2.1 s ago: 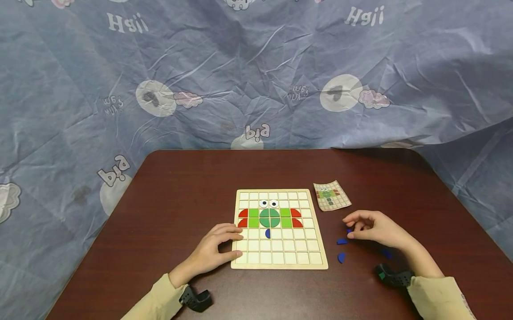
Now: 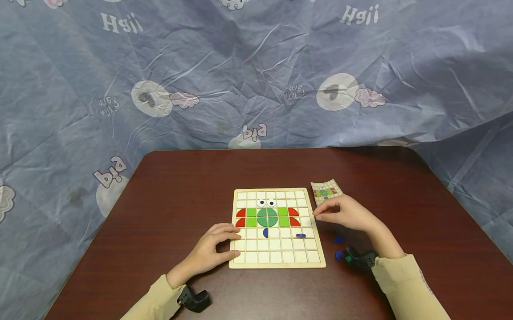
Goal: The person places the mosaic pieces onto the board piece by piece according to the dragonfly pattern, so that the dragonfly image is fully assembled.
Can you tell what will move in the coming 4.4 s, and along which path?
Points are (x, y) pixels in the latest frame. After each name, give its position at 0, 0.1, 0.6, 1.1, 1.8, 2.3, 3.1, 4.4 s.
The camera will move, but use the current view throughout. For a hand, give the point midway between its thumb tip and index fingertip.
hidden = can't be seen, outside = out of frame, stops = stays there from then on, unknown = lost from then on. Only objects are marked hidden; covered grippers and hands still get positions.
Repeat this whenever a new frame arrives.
blue semicircle mosaic piece: (301, 236) (301, 236) (301, 236) (298, 236) (287, 245) (286, 244) (286, 243) (278, 231)
right hand: (323, 218) (319, 218) (308, 226) (303, 237) (301, 241) (293, 244) (292, 246) (283, 231)

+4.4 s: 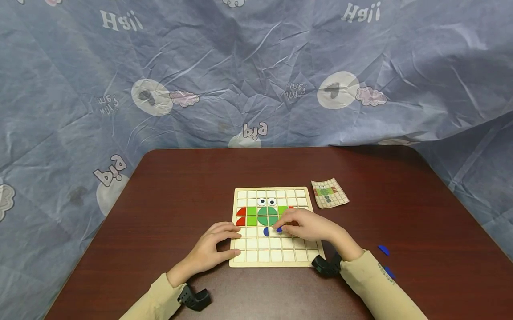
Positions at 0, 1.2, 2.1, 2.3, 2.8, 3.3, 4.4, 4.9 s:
blue semicircle mosaic piece: (340, 238) (340, 238) (340, 238) (340, 238) (340, 238) (334, 235) (312, 222) (281, 228)
right hand: (283, 230) (275, 231) (315, 215) (328, 219) (341, 234) (341, 234) (316, 225) (288, 227)

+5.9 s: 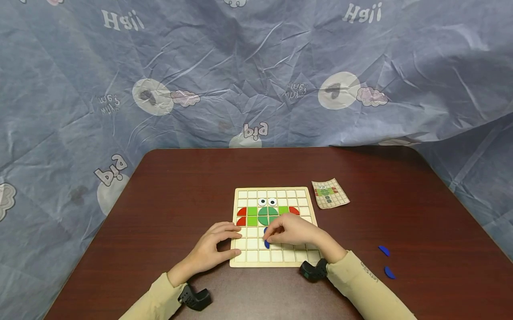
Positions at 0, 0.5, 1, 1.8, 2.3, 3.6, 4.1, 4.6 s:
blue semicircle mosaic piece: (340, 255) (340, 255) (340, 255) (340, 255) (340, 255) (319, 235) (290, 233) (278, 240)
right hand: (271, 242) (271, 242) (274, 234) (326, 240) (343, 255) (321, 237) (293, 235) (282, 239)

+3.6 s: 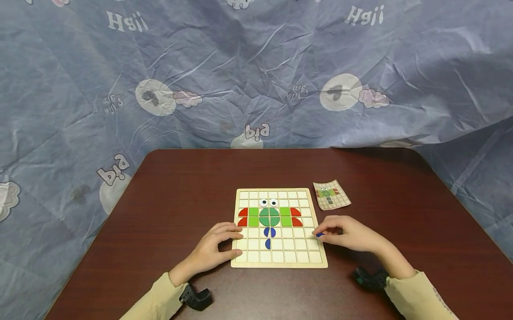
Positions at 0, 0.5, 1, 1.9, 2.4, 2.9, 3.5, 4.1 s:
blue semicircle mosaic piece: (320, 236) (291, 234) (279, 241) (274, 245) stops
right hand: (323, 238) (294, 235) (283, 239) (280, 244) (280, 245) (299, 234) (346, 233) (378, 245)

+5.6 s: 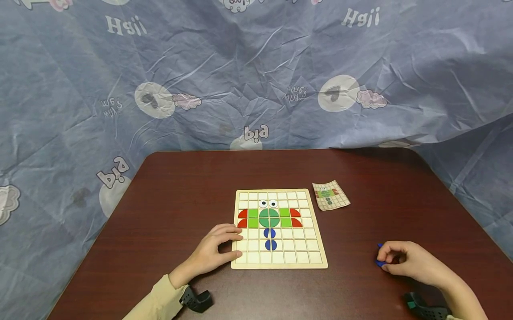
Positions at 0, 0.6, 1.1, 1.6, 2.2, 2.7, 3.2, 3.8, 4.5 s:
blue semicircle mosaic piece: (381, 264) (369, 263) (333, 248) (291, 241) (268, 254) stops
right hand: (388, 265) (374, 265) (337, 251) (295, 244) (274, 251) (274, 255) (275, 254) (323, 231) (382, 236)

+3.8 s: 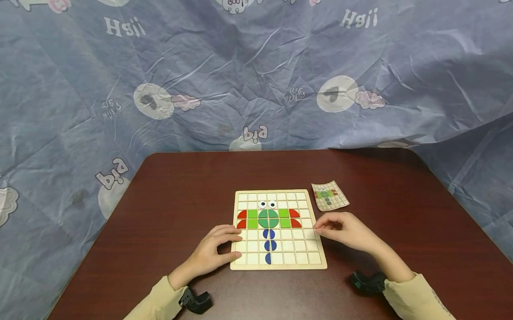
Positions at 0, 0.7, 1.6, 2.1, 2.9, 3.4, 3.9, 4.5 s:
blue semicircle mosaic piece: (378, 246) (378, 246) (377, 242) (376, 242) (320, 256) (286, 251) (275, 255) (274, 257)
right hand: (323, 231) (381, 236) (378, 244) (379, 245) (325, 259) (290, 256) (278, 259) (278, 261)

